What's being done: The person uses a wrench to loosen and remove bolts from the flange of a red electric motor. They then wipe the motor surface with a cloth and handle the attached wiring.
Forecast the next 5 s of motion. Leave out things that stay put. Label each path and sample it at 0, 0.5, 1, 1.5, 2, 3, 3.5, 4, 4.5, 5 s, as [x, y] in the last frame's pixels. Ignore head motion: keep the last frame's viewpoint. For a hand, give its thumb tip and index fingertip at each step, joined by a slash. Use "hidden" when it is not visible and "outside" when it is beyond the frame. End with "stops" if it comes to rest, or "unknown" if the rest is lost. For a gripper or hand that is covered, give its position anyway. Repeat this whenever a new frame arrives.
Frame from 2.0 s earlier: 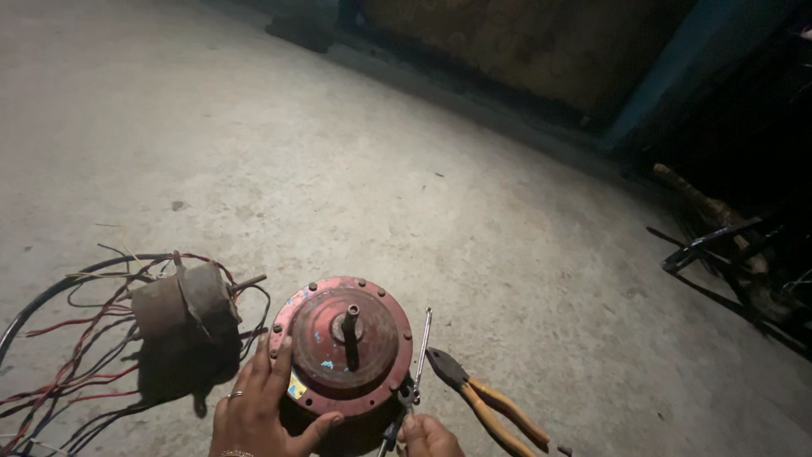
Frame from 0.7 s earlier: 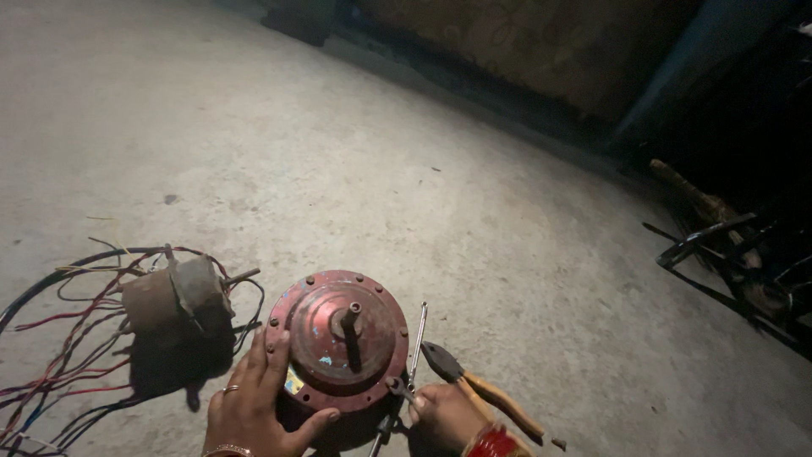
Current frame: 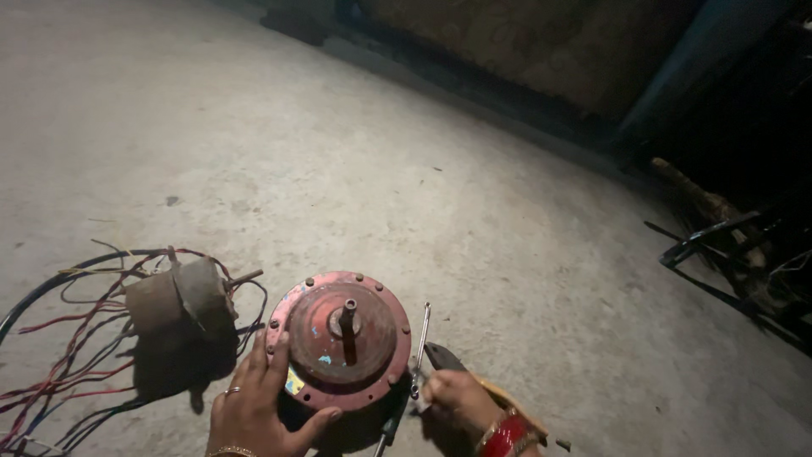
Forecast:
small open-end wrench: [425, 385] [409, 401] [402, 402] [396, 407] [401, 404] [411, 395] [383, 404] [399, 411] [408, 401] [392, 405]
right hand: [430, 383]/[429, 397] [418, 418]/[406, 415] [405, 416]/[395, 420] [395, 424]/[389, 426] unknown

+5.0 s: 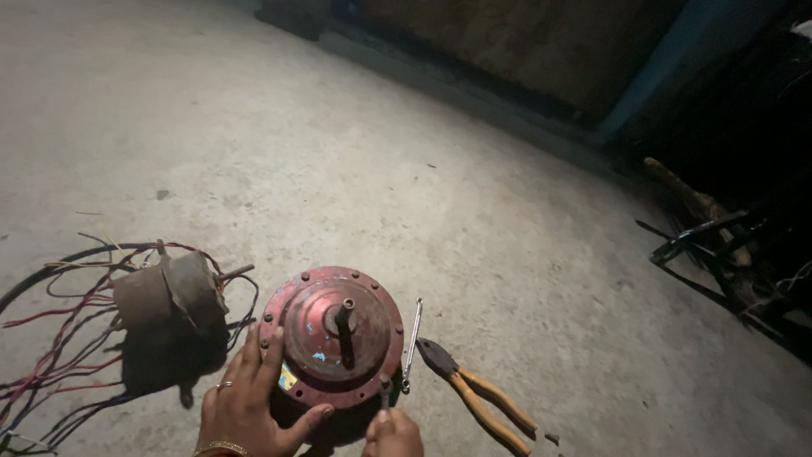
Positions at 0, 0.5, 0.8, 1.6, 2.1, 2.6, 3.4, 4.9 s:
small open-end wrench: [384, 401] [382, 400] [398, 399] [399, 395] [384, 397] [392, 406] [401, 394] [389, 405]
right hand: [384, 413]/[374, 432] [374, 414]/[364, 433] [403, 413]/[397, 434] [399, 403]/[402, 424] [382, 403]/[371, 424] [394, 418]/[384, 432] [404, 403]/[404, 420] [385, 413]/[378, 429]

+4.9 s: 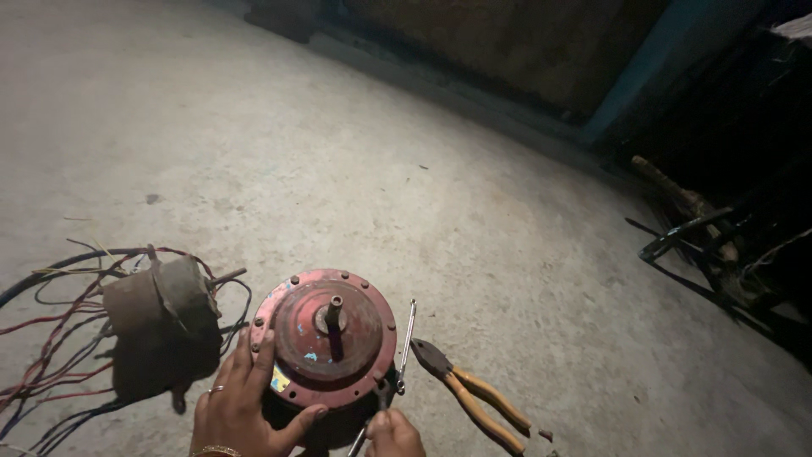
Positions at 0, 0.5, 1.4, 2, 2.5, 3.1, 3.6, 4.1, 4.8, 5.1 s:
small open-end wrench: [383, 404] [395, 391] [394, 393] [395, 396] [390, 401] [382, 393] [410, 390] [422, 404] [447, 421] [447, 421]
left hand: [317, 408]/[268, 323] [319, 409]/[269, 322] [319, 409]/[269, 323] [320, 413]/[268, 323] [317, 414]/[267, 325] [313, 413]/[265, 327] [300, 398]/[242, 336] [321, 414]/[257, 326] [317, 416]/[269, 328] [319, 415]/[269, 328]
right hand: [378, 412]/[372, 428] [398, 401]/[398, 416] [401, 401]/[405, 420] [398, 405]/[406, 426] [393, 408]/[400, 431] [383, 398]/[381, 419] [406, 399]/[398, 402] [432, 437]/[430, 400] [506, 445]/[533, 427] [520, 447]/[541, 426]

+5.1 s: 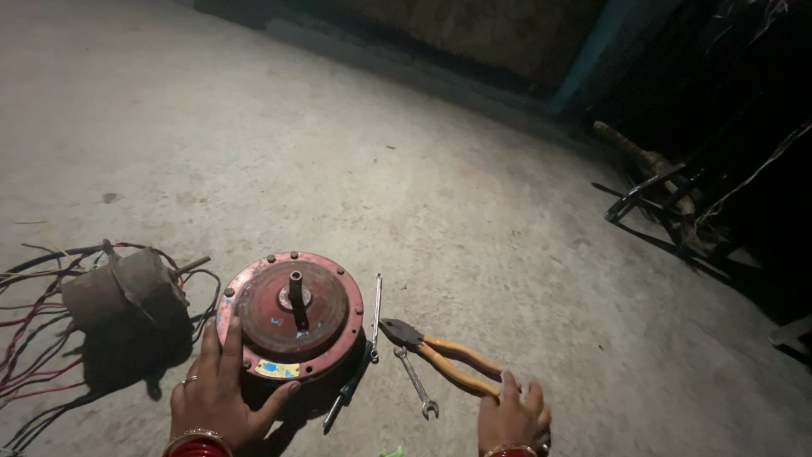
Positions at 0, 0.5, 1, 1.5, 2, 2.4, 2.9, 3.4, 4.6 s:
short dark bolt: [506, 398] [505, 404] [521, 398] [479, 367] [414, 370] [397, 382] [397, 382] [397, 382] hidden
small metal screw: hidden hidden hidden hidden hidden hidden [495, 396] [474, 359] [358, 326]
right hand: [491, 399]/[510, 379] [506, 407]/[505, 396] [513, 400]/[524, 393] [475, 369]/[482, 362] [412, 378]/[421, 360] [453, 389]/[452, 369] [492, 405]/[497, 390] [474, 367]/[481, 361] [365, 336]/[369, 322]

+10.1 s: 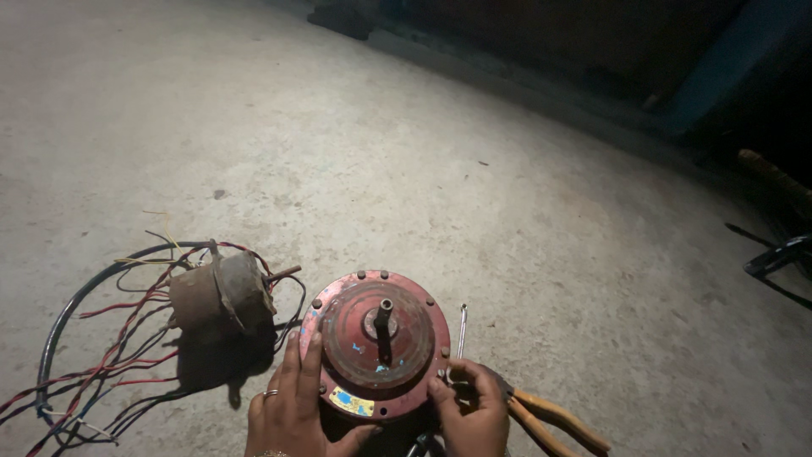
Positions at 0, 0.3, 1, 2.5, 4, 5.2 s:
green-handled screwdriver: [420, 442] [420, 442] [420, 442] [516, 373] [485, 347] [487, 372]
right hand: [437, 380]/[449, 364] [435, 379]/[445, 365] [437, 379]/[444, 364] [516, 372]/[540, 357] [462, 344]/[481, 331] [465, 365]/[491, 360]

